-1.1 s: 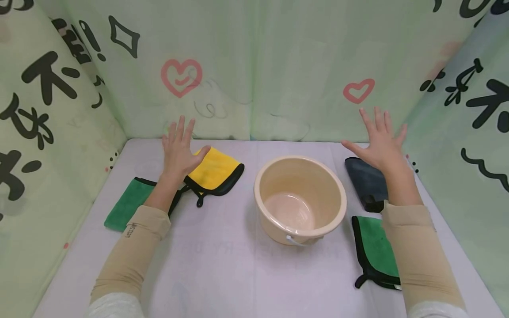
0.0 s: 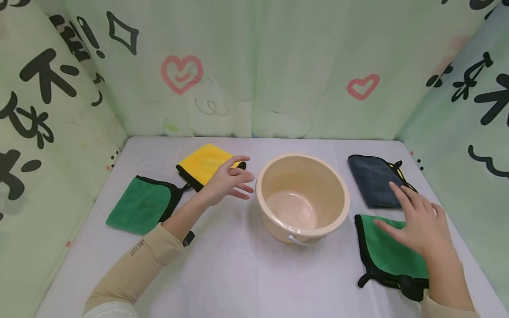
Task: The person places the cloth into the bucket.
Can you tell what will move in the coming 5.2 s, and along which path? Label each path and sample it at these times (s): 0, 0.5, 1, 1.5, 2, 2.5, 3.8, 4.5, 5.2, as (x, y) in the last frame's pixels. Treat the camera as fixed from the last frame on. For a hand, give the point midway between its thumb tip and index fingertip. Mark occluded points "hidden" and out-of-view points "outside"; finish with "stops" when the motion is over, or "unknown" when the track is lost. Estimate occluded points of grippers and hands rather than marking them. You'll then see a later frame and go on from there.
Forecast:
green cloth with black trim: (390, 250) (390, 250) (390, 250) (390, 250) (389, 247) (390, 241) (402, 195) (349, 172) (310, 178)
left hand: (259, 167) (265, 175) stops
right hand: (386, 201) (392, 229) (391, 242) (389, 247) (389, 250) (393, 248) (413, 205) (363, 185) (316, 189)

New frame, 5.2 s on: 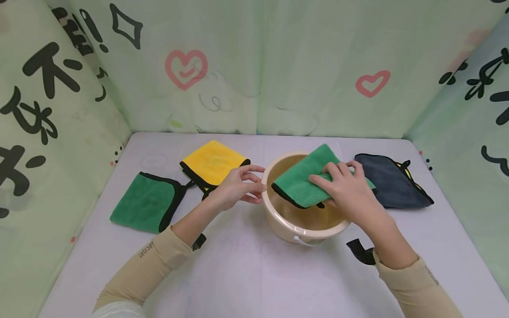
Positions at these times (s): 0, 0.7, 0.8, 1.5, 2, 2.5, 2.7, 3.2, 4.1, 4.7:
green cloth with black trim: (317, 178) (304, 183) (303, 185) (299, 191) (301, 195) (299, 198) (300, 200) stops
right hand: (323, 190) (306, 194) (303, 195) (299, 202) (300, 207) (299, 203) (299, 200) (357, 157) (385, 169) (376, 177)

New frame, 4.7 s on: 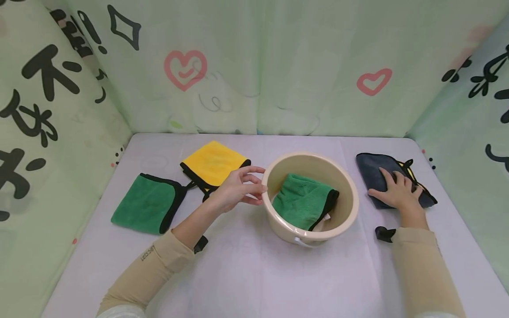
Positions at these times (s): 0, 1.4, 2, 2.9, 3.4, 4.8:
dark gray cloth: (391, 181) (393, 178) (396, 166) (359, 150) (322, 170) (309, 193)
right hand: (378, 177) (387, 174) (389, 155) (352, 149) (316, 177) (297, 211)

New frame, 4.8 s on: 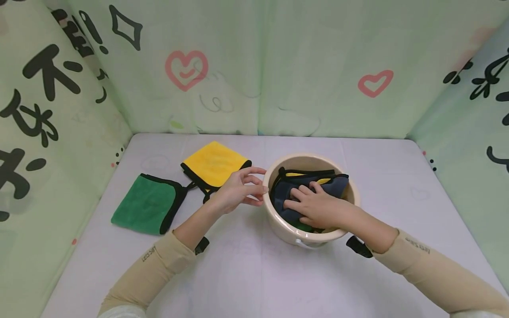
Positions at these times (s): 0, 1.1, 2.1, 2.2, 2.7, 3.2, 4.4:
left hand: (274, 179) (274, 179) (274, 179) (274, 179) (274, 179) (252, 177) (156, 201)
right hand: (298, 212) (321, 184) (356, 182) stops

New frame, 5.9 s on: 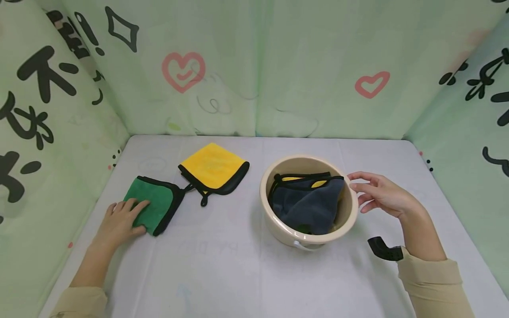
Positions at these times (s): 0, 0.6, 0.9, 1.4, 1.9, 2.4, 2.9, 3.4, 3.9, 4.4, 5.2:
green cloth with black trim: (147, 205) (147, 201) (147, 199) (142, 192) (164, 173) (211, 159) (264, 161) (310, 185) (312, 193) (310, 196) (307, 198)
left hand: (156, 213) (157, 208) (155, 206) (150, 193) (170, 173) (209, 159) (262, 160) (310, 180) (318, 191) (317, 199) (313, 204)

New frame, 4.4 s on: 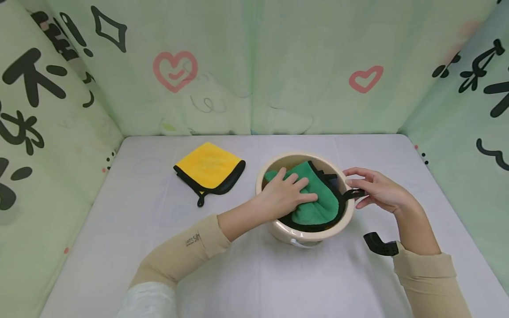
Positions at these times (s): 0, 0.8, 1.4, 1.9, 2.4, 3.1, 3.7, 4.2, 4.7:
left hand: (313, 196) (309, 201) (284, 171) (239, 154) (223, 169) (219, 179) (224, 178) (222, 173) (220, 164)

